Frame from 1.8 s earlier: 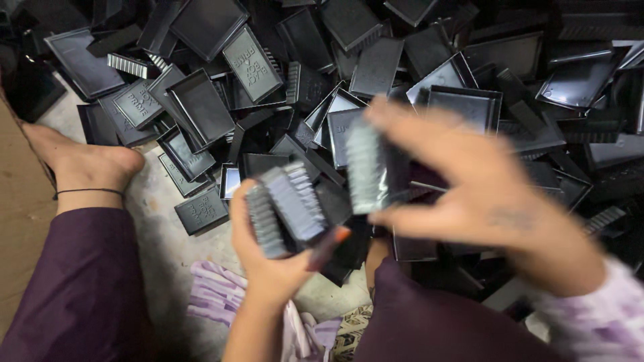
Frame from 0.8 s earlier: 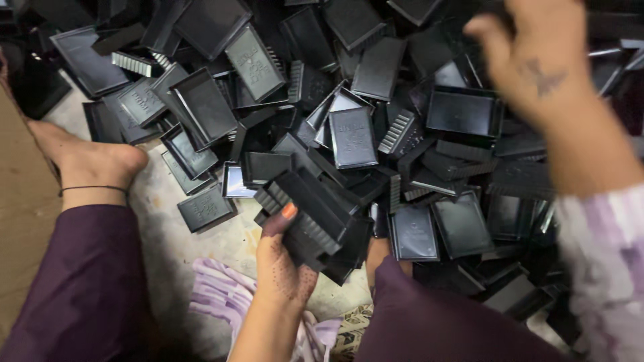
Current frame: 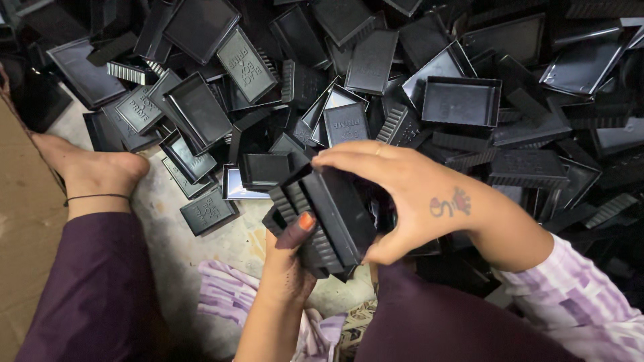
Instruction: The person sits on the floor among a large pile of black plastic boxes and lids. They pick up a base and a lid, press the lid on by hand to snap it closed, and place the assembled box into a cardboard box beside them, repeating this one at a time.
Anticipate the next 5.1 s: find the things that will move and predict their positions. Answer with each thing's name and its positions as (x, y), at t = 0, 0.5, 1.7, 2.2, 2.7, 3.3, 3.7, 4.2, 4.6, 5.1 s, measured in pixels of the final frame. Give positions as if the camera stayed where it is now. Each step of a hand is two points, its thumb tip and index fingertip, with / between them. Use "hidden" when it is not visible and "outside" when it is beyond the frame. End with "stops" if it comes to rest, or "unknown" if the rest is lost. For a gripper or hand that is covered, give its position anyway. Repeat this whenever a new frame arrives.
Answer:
stack of black ribbed lids: (305, 229) (297, 227) (284, 213) (310, 217) (315, 223) (327, 186) (327, 193) (273, 201) (264, 215) (321, 191)
black plastic box base: hidden hidden hidden hidden hidden (353, 162) (359, 194) (343, 193) hidden hidden
left hand: (308, 216)/(311, 185) (305, 219)/(309, 186) (289, 192)/(295, 187) (318, 196)/(322, 192) (326, 204)/(328, 193) (353, 197)/(330, 155) (370, 222)/(320, 162) (327, 213)/(276, 161) (223, 204)/(263, 187) (334, 209)/(292, 160)
right hand: (367, 249)/(321, 158) (351, 264)/(321, 165) unknown

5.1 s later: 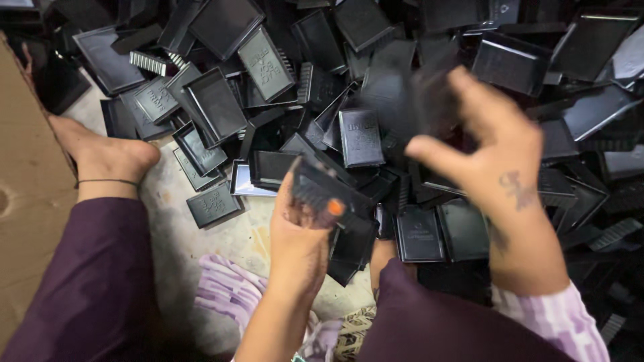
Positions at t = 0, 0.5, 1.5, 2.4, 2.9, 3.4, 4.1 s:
stack of black ribbed lids: (330, 194) (337, 192) (387, 241) hidden hidden hidden hidden
black plastic box base: (435, 93) (364, 200) hidden hidden hidden hidden hidden
black plastic box base: hidden hidden hidden (285, 199) (302, 193) (329, 209) hidden
black ribbed embossed lid: (360, 137) (360, 137) (360, 137) (360, 137) (329, 164) (312, 196) hidden
left hand: (342, 213)/(303, 161) (366, 231)/(326, 155) (276, 221)/(265, 179) (287, 195)/(279, 171) (308, 206)/(292, 178) (326, 224)/(311, 189) (278, 208)/(267, 197)
right hand: (420, 152)/(461, 84) (387, 248)/(373, 184) (406, 232)/(398, 209) (323, 186)/(328, 140) (347, 194)/(342, 139) (335, 244)/(313, 175) (340, 133)/(377, 105)

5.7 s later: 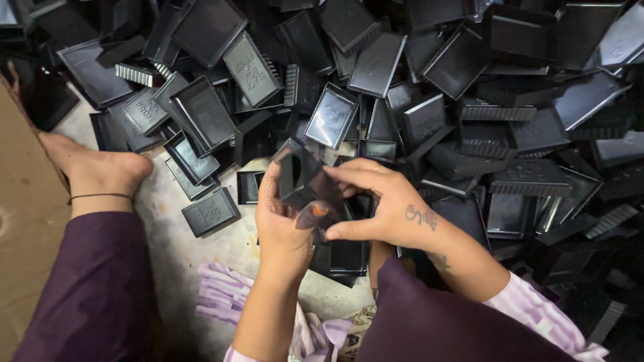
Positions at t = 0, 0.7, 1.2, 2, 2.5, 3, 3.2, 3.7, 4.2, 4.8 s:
black plastic box half: (305, 183) (291, 212) hidden hidden hidden hidden hidden hidden hidden hidden
bunch of glossy black box bases: hidden hidden hidden (371, 186) (296, 187) (300, 194) (314, 174) (309, 154) (299, 154) (311, 161)
black ribbed lid: hidden hidden hidden (480, 132) (480, 132) (460, 122) (430, 123) (332, 204) (333, 189) (335, 186)
left hand: (326, 202)/(290, 152) (204, 201)/(246, 201) (249, 186)/(253, 190) (358, 217)/(322, 174) (264, 192)/(289, 171) (254, 189)/(297, 169) (283, 180)/(304, 167) (324, 195)/(321, 176) (312, 203)/(288, 206) (339, 216)/(308, 226)
right hand: (334, 240)/(324, 175) (330, 224)/(354, 196) unknown

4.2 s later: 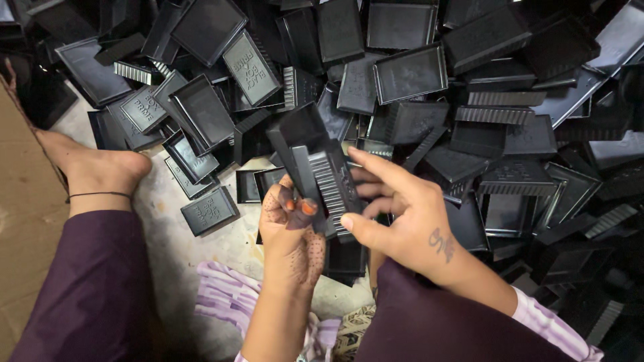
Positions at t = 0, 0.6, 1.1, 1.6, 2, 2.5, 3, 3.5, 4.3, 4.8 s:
bunch of glossy black box bases: (300, 153) (312, 161) (294, 200) (224, 214) (296, 197) (318, 185) (345, 217) (393, 211) hidden hidden
black ribbed lid: (334, 189) (336, 186) (347, 219) hidden hidden hidden hidden hidden hidden hidden
black ribbed lid: hidden hidden hidden hidden (404, 121) (346, 175) (365, 214) (408, 201) hidden hidden
left hand: (313, 203)/(288, 206) (340, 216)/(308, 226) (319, 243)/(310, 178) (170, 204)/(228, 180) (283, 197)/(279, 172) (337, 216)/(310, 158) (349, 245)/(347, 198) (382, 247)/(383, 209) (246, 169)/(249, 142) (216, 154)/(201, 125)
right hand: (348, 221)/(356, 151) (351, 231)/(356, 139) (359, 252)/(342, 213) (437, 70)/(456, 27) (388, 147)/(409, 83) (350, 215)/(344, 143) (366, 245)/(350, 188) (437, 160)/(461, 158) outside (567, 243)/(579, 246)

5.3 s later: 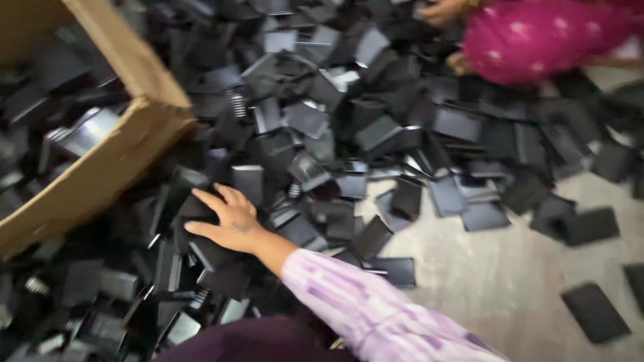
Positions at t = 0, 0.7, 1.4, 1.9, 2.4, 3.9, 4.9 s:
black plastic box base: hidden hidden (187, 269) (192, 271) (184, 297) (186, 286) (186, 305)
black ribbed lid: hidden hidden (202, 223) (209, 260) (195, 294) (193, 285) (181, 310)
left hand: outside/(122, 333) (255, 270)/(220, 232) (217, 277)/(173, 259) (198, 265)/(195, 257) (175, 300)/(176, 271) (162, 322)/(185, 274) (137, 317)/(149, 280)
right hand: (185, 227)/(192, 186) (320, 208)/(340, 209) (210, 223)/(182, 187) (223, 247)/(214, 234) (204, 275)/(193, 267) (185, 284)/(173, 258) (222, 312)/(180, 277)

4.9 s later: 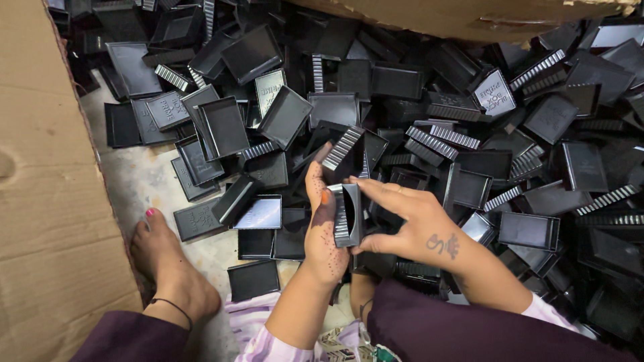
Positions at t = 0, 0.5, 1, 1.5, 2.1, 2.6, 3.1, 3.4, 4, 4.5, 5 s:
black plastic box base: (349, 214) (380, 179) (401, 196) hidden hidden hidden hidden hidden hidden hidden hidden
black ribbed lid: (340, 213) (378, 164) (399, 188) hidden hidden hidden hidden hidden hidden hidden hidden
black plastic box base: hidden hidden hidden hidden (352, 192) (353, 199) (366, 179) (364, 193) (449, 9) hidden hidden
black ribbed lid: hidden hidden hidden hidden (386, 188) (388, 195) (384, 180) (371, 196) (454, 11) hidden hidden
black plastic box base: hidden hidden hidden hidden hidden hidden hidden hidden (326, 202) (329, 180) (321, 178)
black ribbed lid: hidden hidden hidden hidden hidden hidden hidden hidden (354, 179) (367, 183) (369, 189)
left hand: (326, 189)/(328, 148) (369, 198)/(361, 168) (360, 206)/(354, 176) (338, 209)/(302, 167) (367, 210)/(340, 181) (361, 211)/(355, 182) (382, 222)/(368, 165) (379, 220)/(373, 182) (316, 225)/(311, 183) (334, 207)/(320, 165) (337, 196)/(323, 166)
right hand: (363, 251)/(359, 179) (394, 188)/(399, 155) (393, 208)/(401, 171) (415, 166)/(439, 172) (383, 207)/(391, 196) (394, 201)/(390, 177) (393, 229)/(401, 190) (370, 245)/(382, 177) (430, 140)/(440, 114) (377, 190)/(388, 178) (375, 225)/(382, 183)

